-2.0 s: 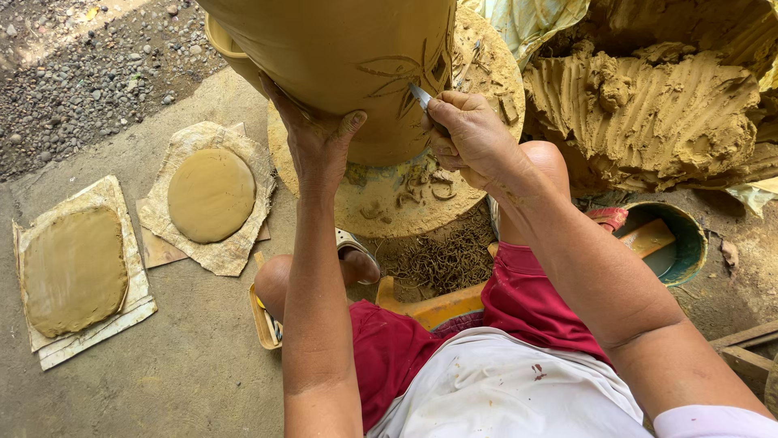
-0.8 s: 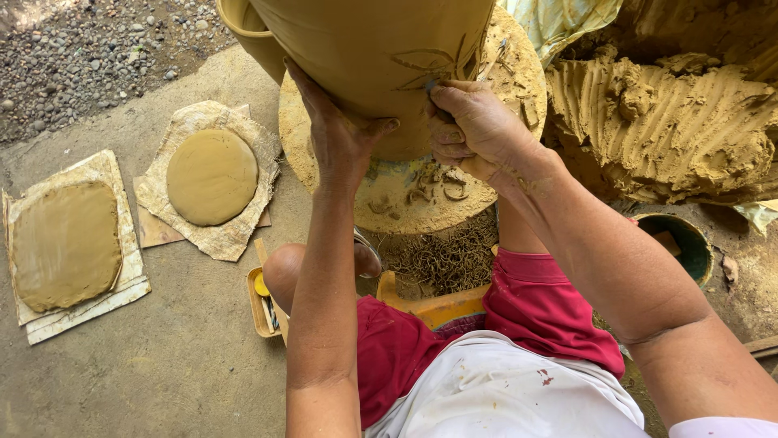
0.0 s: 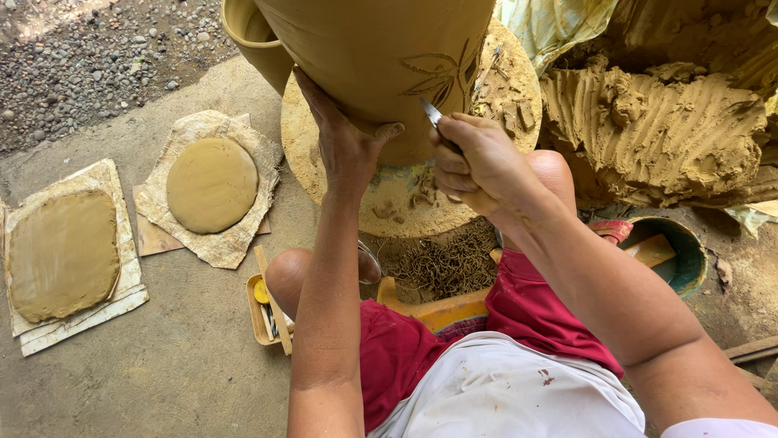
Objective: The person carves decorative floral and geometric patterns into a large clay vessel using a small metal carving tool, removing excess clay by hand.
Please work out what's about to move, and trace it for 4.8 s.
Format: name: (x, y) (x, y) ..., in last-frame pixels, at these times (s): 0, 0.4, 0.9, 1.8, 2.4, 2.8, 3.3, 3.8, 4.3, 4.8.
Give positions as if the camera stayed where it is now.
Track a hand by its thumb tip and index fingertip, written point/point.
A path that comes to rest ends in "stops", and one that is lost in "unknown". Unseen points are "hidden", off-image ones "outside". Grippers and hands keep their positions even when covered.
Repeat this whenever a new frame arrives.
large carved clay vessel: (387, 67) (381, 66) (381, 67) (384, 71) (381, 77) (376, 79) (375, 77) (378, 72) stops
small metal carving knife: (435, 117) (458, 103) (456, 103) (445, 96) (436, 89) (428, 89) (443, 100) (457, 111) (458, 173) (495, 124)
left hand: (407, 127)/(298, 68) (406, 129)/(293, 75) (406, 130)/(294, 73) (403, 133)/(296, 74) (409, 133)/(293, 78) (407, 137)/(292, 79) (409, 130)/(292, 79) (407, 131)/(292, 78) (463, 188)/(456, 169) (461, 198)/(454, 192)
right hand: (441, 119)/(439, 139) (470, 104)/(467, 121) (468, 101)/(467, 117) (453, 92)/(453, 106) (440, 90)/(444, 108) (430, 91)/(439, 111) (420, 99)/(422, 120) (471, 109)/(470, 117) (479, 184)/(476, 175) (513, 133)/(500, 154)

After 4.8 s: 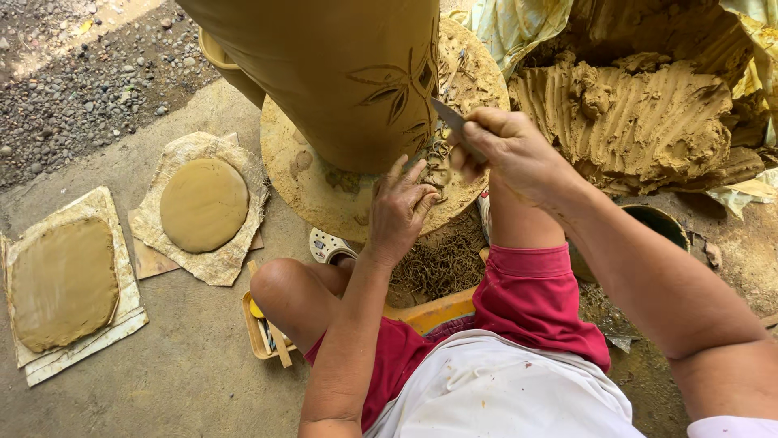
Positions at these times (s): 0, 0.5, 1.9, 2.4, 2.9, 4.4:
small metal carving knife: (453, 120) (415, 103) (412, 99) (403, 93) (393, 92) (416, 116)
left hand: (435, 195)/(429, 190) (352, 122)/(246, 85) (320, 115)/(226, 72) (327, 120)/(234, 84) (330, 119)/(234, 83) (322, 116)/(235, 79)
right hand: (470, 127)/(461, 148) (427, 102)/(426, 120) (422, 96)/(422, 109) (413, 89)/(414, 105) (399, 84)/(397, 104) (428, 118)/(427, 138)

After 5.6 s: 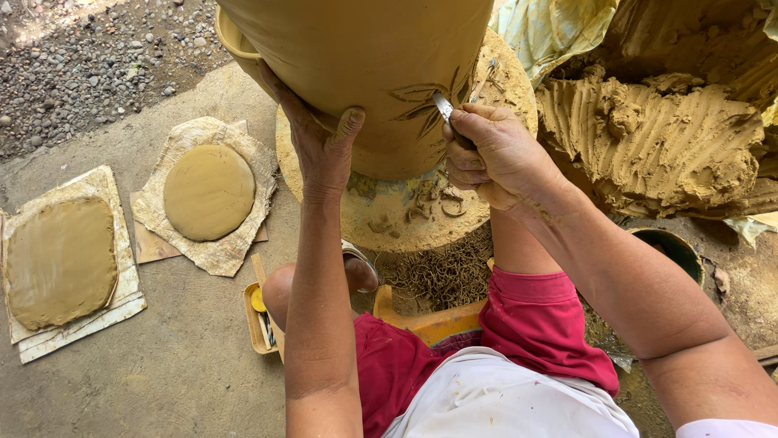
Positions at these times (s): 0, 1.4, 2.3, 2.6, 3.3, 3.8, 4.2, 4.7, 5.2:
small metal carving knife: (446, 111) (417, 109) (451, 106) (452, 103) (446, 100) (438, 99) (439, 103) (439, 108) (434, 98)
right hand: (453, 111)/(454, 135) (422, 111)/(422, 131) (466, 112)/(467, 108) (464, 108)/(466, 103) (458, 107)/(453, 99) (457, 103)/(450, 91) (453, 93)/(447, 100) (457, 111)/(457, 114) (451, 95)/(449, 100)

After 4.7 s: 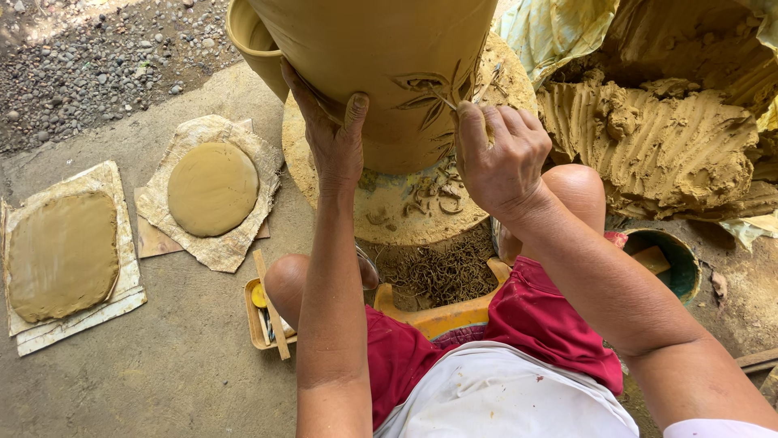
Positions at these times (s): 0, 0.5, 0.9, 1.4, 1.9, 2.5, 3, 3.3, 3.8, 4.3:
large carved clay vessel: (383, 71) (385, 71) (383, 72) (384, 73) (399, 77) (389, 81) (390, 87) (396, 90) stops
small metal carving knife: (449, 103) (443, 95) (454, 137) (464, 180) (473, 215) (450, 251) (448, 248) (491, 212) (488, 208) (485, 209)
left hand: (365, 100)/(283, 63) (367, 99)/(284, 59) (362, 101)/(281, 61) (356, 100)/(278, 55) (421, 200)/(365, 178) (448, 258)/(447, 245) (415, 250)/(414, 245) (394, 244)/(392, 240) (400, 239)/(340, 232) (406, 235)/(370, 242)
right hand: (465, 107)/(466, 110) (459, 92)/(457, 97) (455, 94)/(459, 93) (450, 97)/(447, 90) (483, 218)/(490, 225) (458, 261)/(461, 253) (463, 249)/(464, 249) (499, 216)/(490, 209) (497, 213)/(484, 220) (493, 215)/(486, 220)

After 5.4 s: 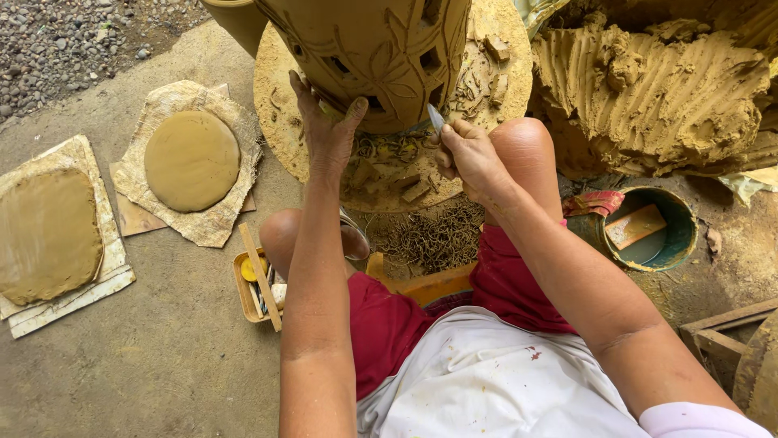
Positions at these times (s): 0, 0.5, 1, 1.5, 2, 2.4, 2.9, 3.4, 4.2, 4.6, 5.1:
small metal carving knife: (439, 122) (429, 121) (429, 121) (427, 122) (429, 124) (425, 121) (424, 118) (418, 111) (426, 127) (422, 121) (415, 116)
left hand: (373, 102)/(290, 72) (367, 101)/(291, 66) (369, 101)/(293, 67) (257, 85)/(254, 62) (267, 57)/(283, 36) (270, 53)/(283, 38) (275, 57)/(283, 46) (274, 63)/(286, 50) (275, 65)/(288, 44) (273, 63)/(288, 49) (266, 54)/(282, 28)
right hand: (443, 125)/(438, 141) (437, 124)/(435, 140) (437, 125)/(434, 141) (438, 125)/(429, 138) (437, 126)/(433, 139) (432, 123)/(429, 136) (428, 119)/(426, 129) (419, 106)/(419, 116) (434, 129)/(430, 147) (431, 123)/(426, 138) (419, 116)/(418, 126)

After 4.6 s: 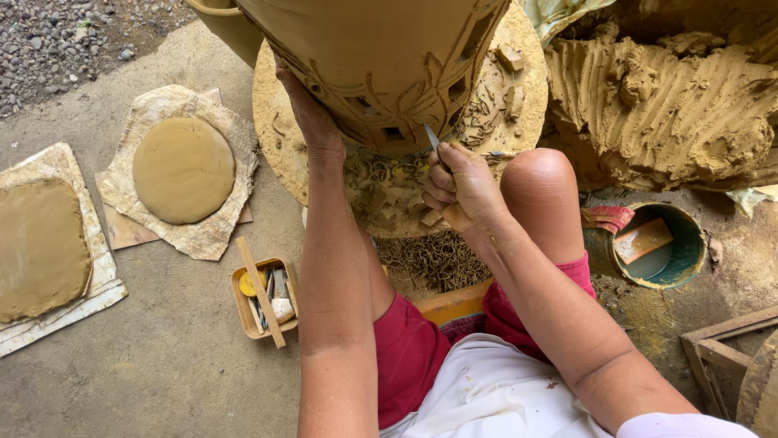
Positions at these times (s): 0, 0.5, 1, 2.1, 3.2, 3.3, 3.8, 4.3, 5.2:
large carved clay vessel: (383, 66) (386, 69) (383, 66) (382, 83) (388, 84) (388, 83) (386, 80) (378, 74) (373, 75)
small metal carving knife: (435, 141) (427, 136) (418, 124) hidden hidden hidden (454, 138) (436, 126) (427, 114)
left hand: (276, 76)/(290, 57) (270, 66)/(284, 36) (270, 65)/(278, 38) (283, 77)/(276, 35) (296, 69)/(290, 38) (296, 71)/(289, 39) (289, 74)/(285, 44) (283, 82)/(276, 36) (281, 85)/(268, 37)
right hand: (444, 144)/(439, 160) (431, 136)/(431, 147) (421, 122)/(422, 130) (456, 140)/(447, 123) (461, 136)/(456, 116) (454, 129)/(444, 103) (464, 151)/(482, 160) (448, 125)/(447, 141) (430, 107)/(435, 121)

